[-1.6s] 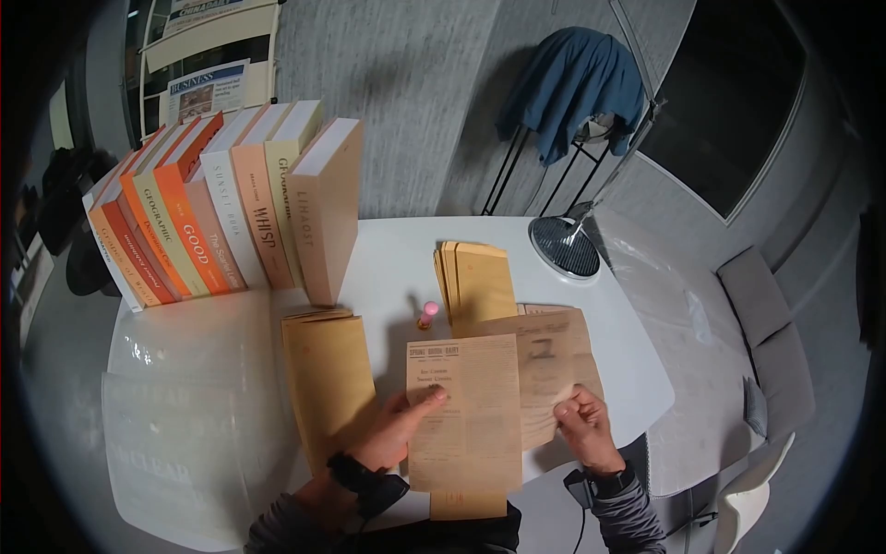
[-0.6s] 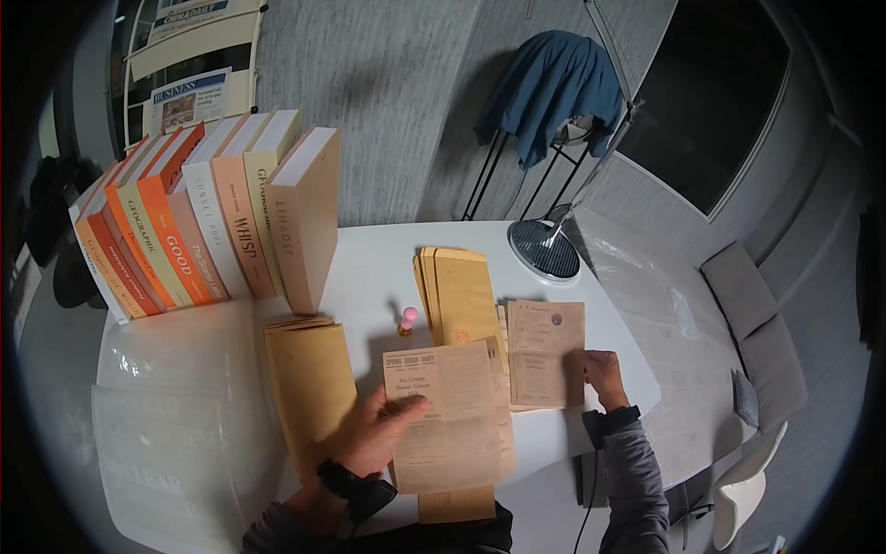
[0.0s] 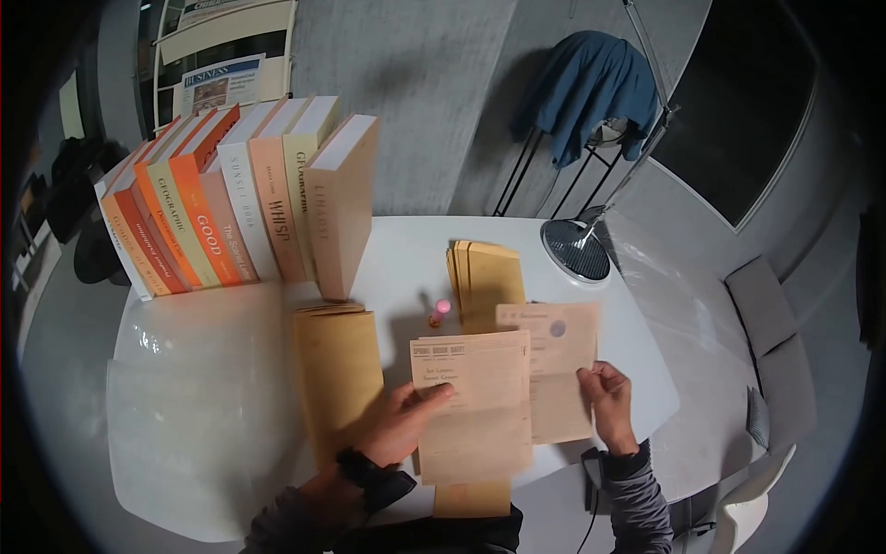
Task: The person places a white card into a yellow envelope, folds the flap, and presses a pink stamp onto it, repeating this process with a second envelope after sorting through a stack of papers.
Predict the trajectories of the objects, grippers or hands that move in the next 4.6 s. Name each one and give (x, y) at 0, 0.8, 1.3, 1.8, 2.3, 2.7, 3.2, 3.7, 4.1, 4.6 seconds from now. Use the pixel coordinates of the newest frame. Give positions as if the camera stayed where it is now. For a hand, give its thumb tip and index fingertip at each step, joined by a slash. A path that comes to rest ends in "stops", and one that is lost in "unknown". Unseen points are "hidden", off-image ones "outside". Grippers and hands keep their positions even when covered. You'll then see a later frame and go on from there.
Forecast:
bundle of tan printed sheets with white backs: (472, 406) (475, 402) (483, 405) (484, 417) (475, 405) (519, 358) (527, 324) stops
yellow envelope: (472, 499) (472, 499) (472, 499) (472, 499) (472, 499) (472, 499) (472, 499) (472, 499) (581, 448) (563, 457)
left hand: (447, 391)/(455, 386) (449, 390)/(452, 370) (451, 407)/(461, 388) (424, 411)/(445, 410) (448, 394)/(456, 384) (459, 401)/(470, 389) (468, 411)/(469, 394) (498, 433)/(486, 401) (522, 466)/(534, 417) (504, 470)/(515, 399)
right hand: (582, 371)/(577, 374) (520, 399)/(508, 388) (522, 401)/(520, 386) (526, 395)/(514, 384) (493, 409)/(488, 393) (541, 365)/(533, 352) (540, 342)/(530, 329) stops

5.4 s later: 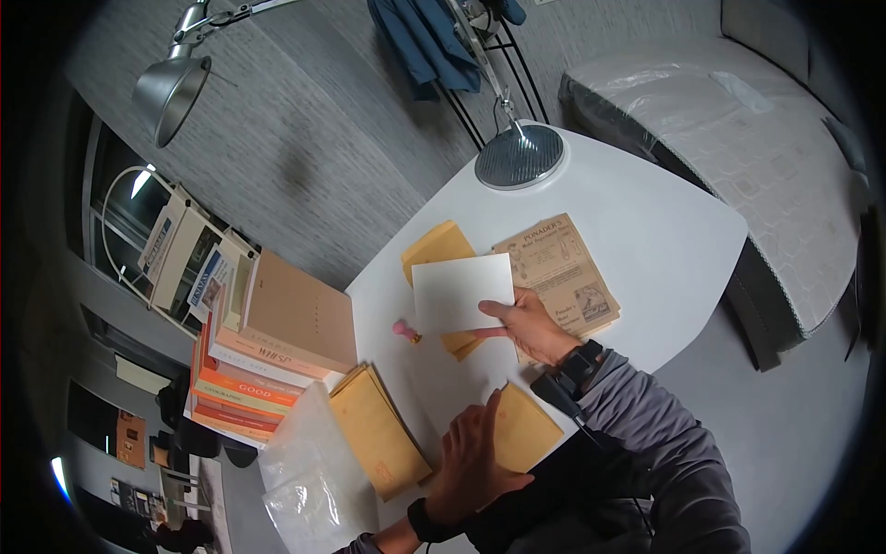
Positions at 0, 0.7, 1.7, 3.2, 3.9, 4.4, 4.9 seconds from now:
bundle of tan printed sheets with white backs: (464, 294) (464, 293) (453, 292) (450, 349) (453, 345) hidden hidden
yellow envelope: (508, 442) (507, 452) (374, 389) (364, 395) (394, 390) (413, 365) (420, 367)
left hand: (524, 473)/(496, 394) (528, 502)/(472, 403) (405, 409)/(365, 353) (403, 409)/(361, 353) (431, 408)/(392, 353) (452, 385)/(413, 331) (462, 376)/(407, 316)
right hand: (482, 304)/(472, 295) (484, 302)/(474, 293) (479, 297)/(467, 291) (468, 345)/(471, 350) (454, 338)/(452, 322) (459, 341)/(451, 336) (458, 346)/(445, 340)

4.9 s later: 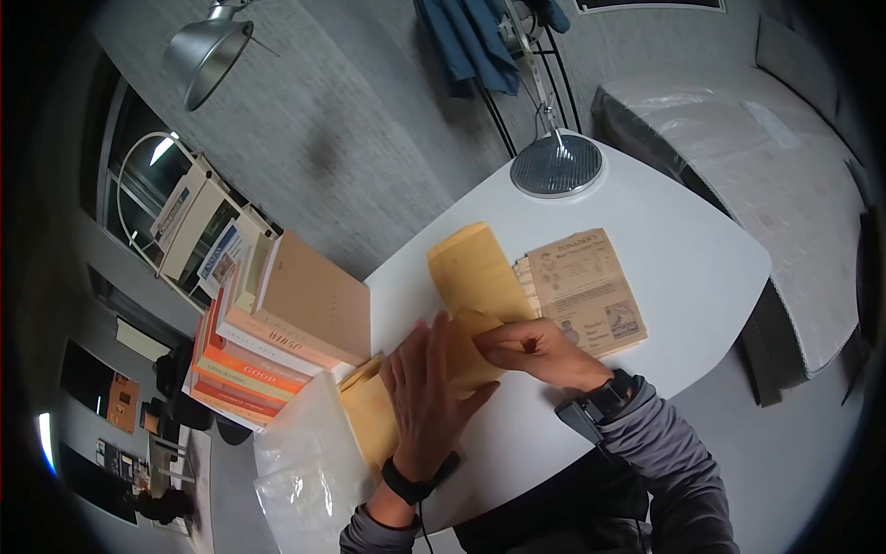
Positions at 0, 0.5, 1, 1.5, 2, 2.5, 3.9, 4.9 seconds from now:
yellow envelope: (446, 371) (475, 388) (496, 417) (433, 426) (395, 429) (454, 439) (471, 429) (469, 441)
left hand: (489, 385)/(442, 317) (469, 361)/(450, 317) (452, 376)/(452, 366) (391, 393)/(389, 382) (345, 403)/(347, 391) (381, 424)/(357, 401) (393, 423)/(360, 377) (493, 507)/(478, 438)
right hand: (489, 353)/(475, 346) (498, 333)/(487, 300) (488, 343)/(479, 338) (485, 402)/(473, 398) (468, 370)/(458, 372) (433, 372)/(437, 376) (451, 362)/(456, 365) (447, 377)/(451, 370)

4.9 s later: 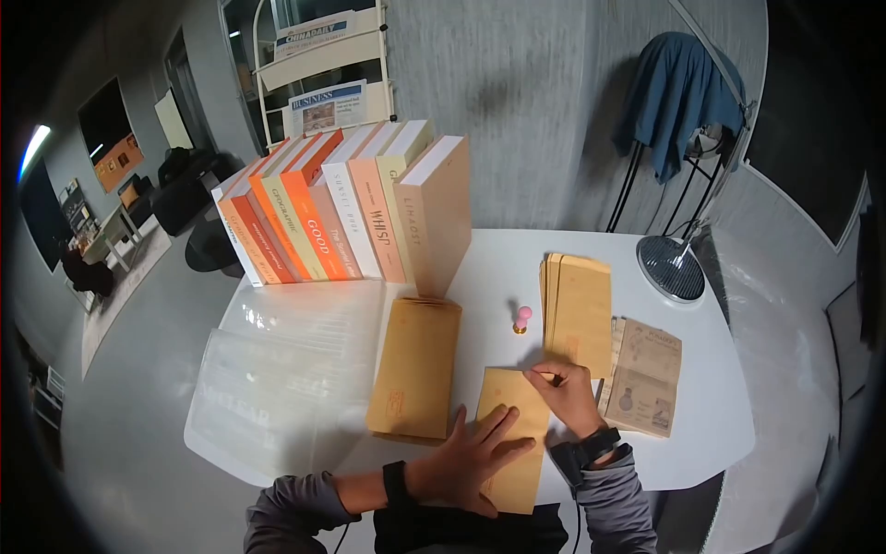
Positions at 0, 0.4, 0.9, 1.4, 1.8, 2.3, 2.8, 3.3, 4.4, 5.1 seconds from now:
yellow envelope: (511, 439) (503, 431) (502, 424) (502, 424) (502, 424) (502, 424) (502, 424) (502, 424) (502, 424) (502, 460)
pink-handled brass stamp: (522, 320) (522, 320) (521, 319) (498, 331) (508, 335) (494, 364) (491, 367) (516, 321) stops
left hand: (495, 509)/(530, 442) (497, 502)/(520, 429) (495, 498)/(517, 424) (496, 498)/(521, 423) (497, 497)/(518, 419) (497, 492)/(511, 418) (500, 493)/(510, 418) (496, 489)/(507, 417) (498, 494)/(511, 423) (482, 522)/(503, 489)
right hand: (530, 374)/(533, 369) (535, 378)/(538, 366) (523, 334)/(534, 310) (503, 335)/(502, 312) (495, 341)/(501, 331) (486, 367)/(490, 356) (486, 375)/(487, 367) (505, 330)/(510, 318) (511, 368)/(516, 361) (517, 416)/(517, 415)

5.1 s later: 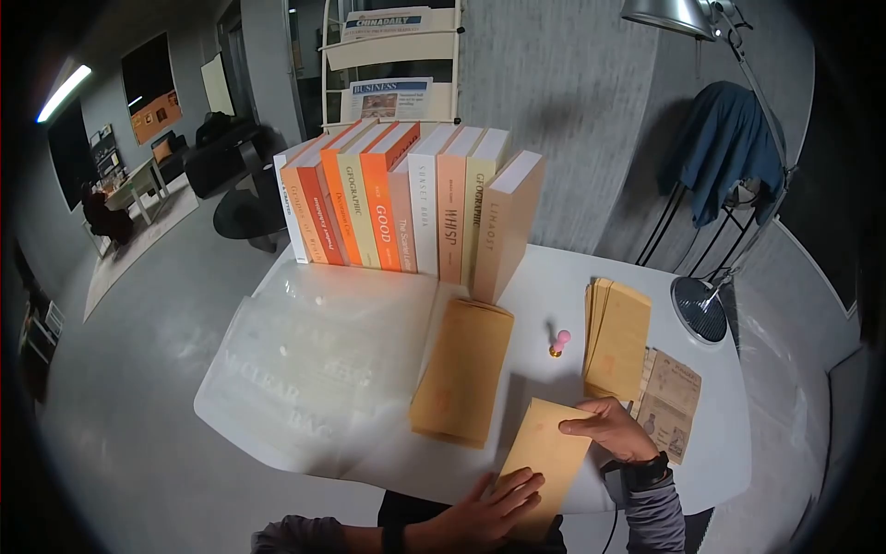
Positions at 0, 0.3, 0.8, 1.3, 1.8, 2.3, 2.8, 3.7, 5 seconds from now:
yellow envelope: (541, 467) (527, 429) (463, 372) (475, 372) (481, 373) stops
left hand: (515, 525)/(541, 494) (497, 473)/(514, 438) (447, 383)/(458, 354) (463, 369)/(447, 325) (472, 368)/(457, 330) (464, 363)/(459, 325) (479, 357)/(472, 323) (467, 366)/(459, 326) (580, 452)/(587, 450)
right hand: (563, 425)/(561, 425) (543, 372)/(538, 368) (506, 359)/(513, 346) (514, 365)/(509, 358) (517, 362)/(517, 352) (517, 364)/(520, 358) (518, 363)/(519, 357) (519, 364)/(519, 357) (627, 424)/(677, 392)

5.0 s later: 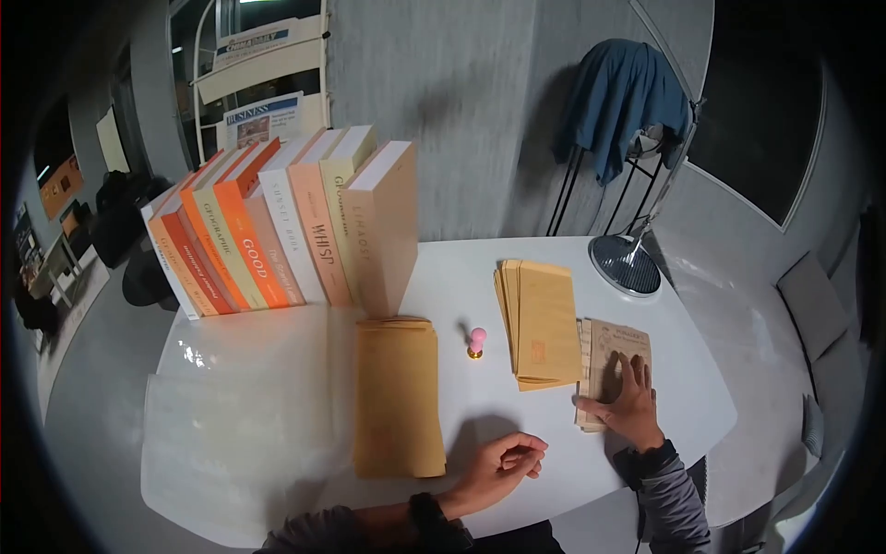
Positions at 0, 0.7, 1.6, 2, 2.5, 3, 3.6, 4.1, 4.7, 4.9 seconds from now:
tan Ponader's advertisement sheet: (617, 374) (645, 356) (549, 443) (551, 444) (554, 440) (553, 442) (556, 452) (557, 455) (553, 456) (549, 453)
tan sheet with ornate heading: hidden (602, 402) (621, 375) (633, 369) (640, 379) (610, 405) (619, 468) hidden hidden hidden
tan music sheet: hidden hidden hidden (590, 356) (590, 356) (590, 356) (620, 368) (628, 364) (631, 367) (643, 365)
left hand: (536, 456)/(543, 450) (534, 459)/(541, 454) (523, 449)/(530, 435) (526, 453)/(528, 434) (521, 443)/(531, 439) (526, 445)/(516, 420) (528, 448)/(531, 436) (532, 450)/(533, 436) (532, 454)/(535, 446) (530, 454)/(533, 447)
right hand: (580, 407)/(626, 358) (654, 374)/(652, 377) (631, 379)/(656, 367) (649, 372)/(646, 375) (662, 376)/(654, 387) (608, 421)/(594, 426) (635, 374)/(655, 365) (659, 364)/(652, 370) (654, 370)/(653, 378) (670, 363)/(664, 368)

